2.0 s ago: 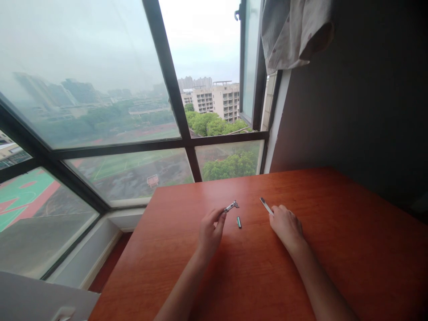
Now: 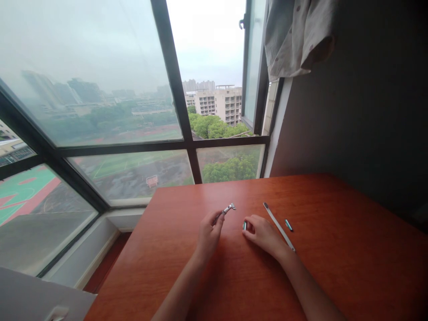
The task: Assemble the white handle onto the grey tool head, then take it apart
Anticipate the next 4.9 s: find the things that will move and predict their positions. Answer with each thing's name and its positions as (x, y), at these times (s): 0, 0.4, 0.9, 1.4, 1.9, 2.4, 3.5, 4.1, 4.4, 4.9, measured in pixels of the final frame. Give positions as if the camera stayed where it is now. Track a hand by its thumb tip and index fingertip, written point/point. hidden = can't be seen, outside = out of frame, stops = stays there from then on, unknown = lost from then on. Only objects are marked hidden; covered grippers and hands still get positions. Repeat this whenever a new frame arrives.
grey razor handle: (224, 212) (227, 215) (236, 219) (237, 221) (237, 222) (237, 222) (237, 221) (233, 217) (233, 219) (239, 230)
small teal razor cartridge: (245, 226) (245, 220) (249, 213) (251, 212) (251, 213) (251, 213) (250, 212) (244, 208) stops
left hand: (225, 217)/(227, 215) (228, 218)/(230, 218) (237, 224)/(241, 222) (240, 226)/(242, 223) (240, 226)/(243, 221) (239, 227)/(243, 222) (239, 226)/(243, 222) (235, 222)/(238, 221) (235, 221)/(234, 220) (239, 225)/(243, 229)
right hand: (247, 231)/(247, 230) (245, 225)/(242, 216) (254, 217)/(246, 208) (257, 218)/(250, 205) (256, 220)/(249, 207) (257, 221)/(249, 207) (255, 219)/(248, 206) (265, 209)/(263, 207) (257, 214)/(255, 213) (239, 222)/(236, 221)

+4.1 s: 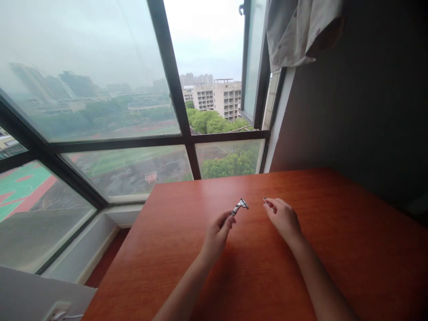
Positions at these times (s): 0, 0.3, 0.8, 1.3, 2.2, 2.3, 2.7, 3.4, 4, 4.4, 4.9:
grey razor handle: (233, 212) (233, 214) (239, 226) (264, 212) (271, 207) (271, 208) (269, 208) (270, 210) (272, 215) (274, 221) (274, 221)
small teal razor cartridge: (244, 203) (241, 204) (243, 204) (256, 205) (263, 201) stops
left hand: (235, 218)/(238, 216) (235, 217)/(234, 216) (239, 220)/(243, 225) (245, 229)/(245, 229) (247, 233)/(248, 232) (247, 233)/(248, 232) (247, 233)/(248, 233) (246, 234)/(248, 233) (243, 230)/(243, 223) (235, 235)/(245, 227) (235, 235)/(245, 228)
right hand: (265, 204)/(263, 202) (257, 209)/(255, 208) (239, 217)/(236, 217) (264, 212)/(262, 214) (269, 209)/(269, 211) (269, 210)/(270, 211) (268, 211)/(270, 207) (269, 212)/(268, 206) (256, 211)/(255, 210) (236, 229)/(237, 238) (237, 229)/(238, 237)

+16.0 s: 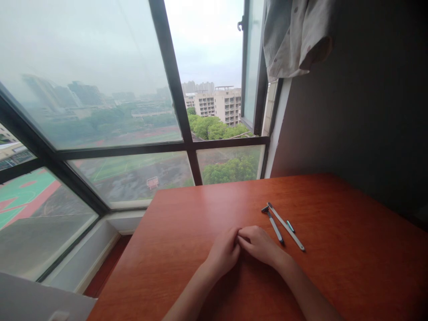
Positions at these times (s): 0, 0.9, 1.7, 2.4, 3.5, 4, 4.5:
grey razor handle: (275, 226) (275, 226) (275, 226) (253, 232) (237, 233) stops
small teal razor cartridge: (264, 209) (264, 209) (264, 209) (244, 214) (229, 216) stops
long white handle: (286, 226) (286, 226) (286, 226) (258, 234) (241, 236) stops
small teal razor cartridge: (290, 226) (290, 226) (274, 228) (262, 228) (245, 236) (250, 231) (251, 230)
right hand: (239, 237)/(240, 247) (239, 238)/(240, 247) (283, 219)/(281, 211) (256, 225)/(251, 223) (249, 244)/(236, 230) (251, 233)/(241, 228) (253, 232)/(244, 229)

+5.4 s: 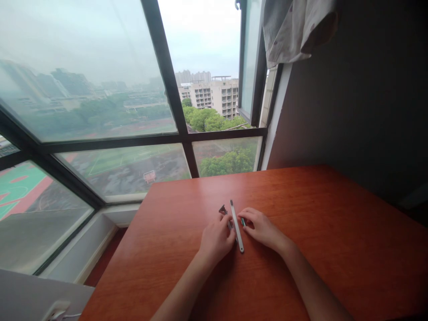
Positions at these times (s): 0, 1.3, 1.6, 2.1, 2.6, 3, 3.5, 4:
grey razor handle: (229, 224) (229, 225) (229, 225) (229, 225) (229, 225) (229, 225) (229, 225) (229, 232)
small teal razor cartridge: (221, 209) (222, 208) (222, 208) (222, 208) (222, 208) (222, 208) (222, 208) (213, 214)
left hand: (233, 229)/(234, 223) (218, 218)/(220, 222) (219, 218)/(221, 222) (218, 218)/(220, 223) (219, 219)/(221, 222) (221, 220)/(223, 223) (224, 219)/(229, 215) (228, 223)/(227, 226)
right hand: (247, 225)/(237, 222) (254, 213)/(249, 215) stops

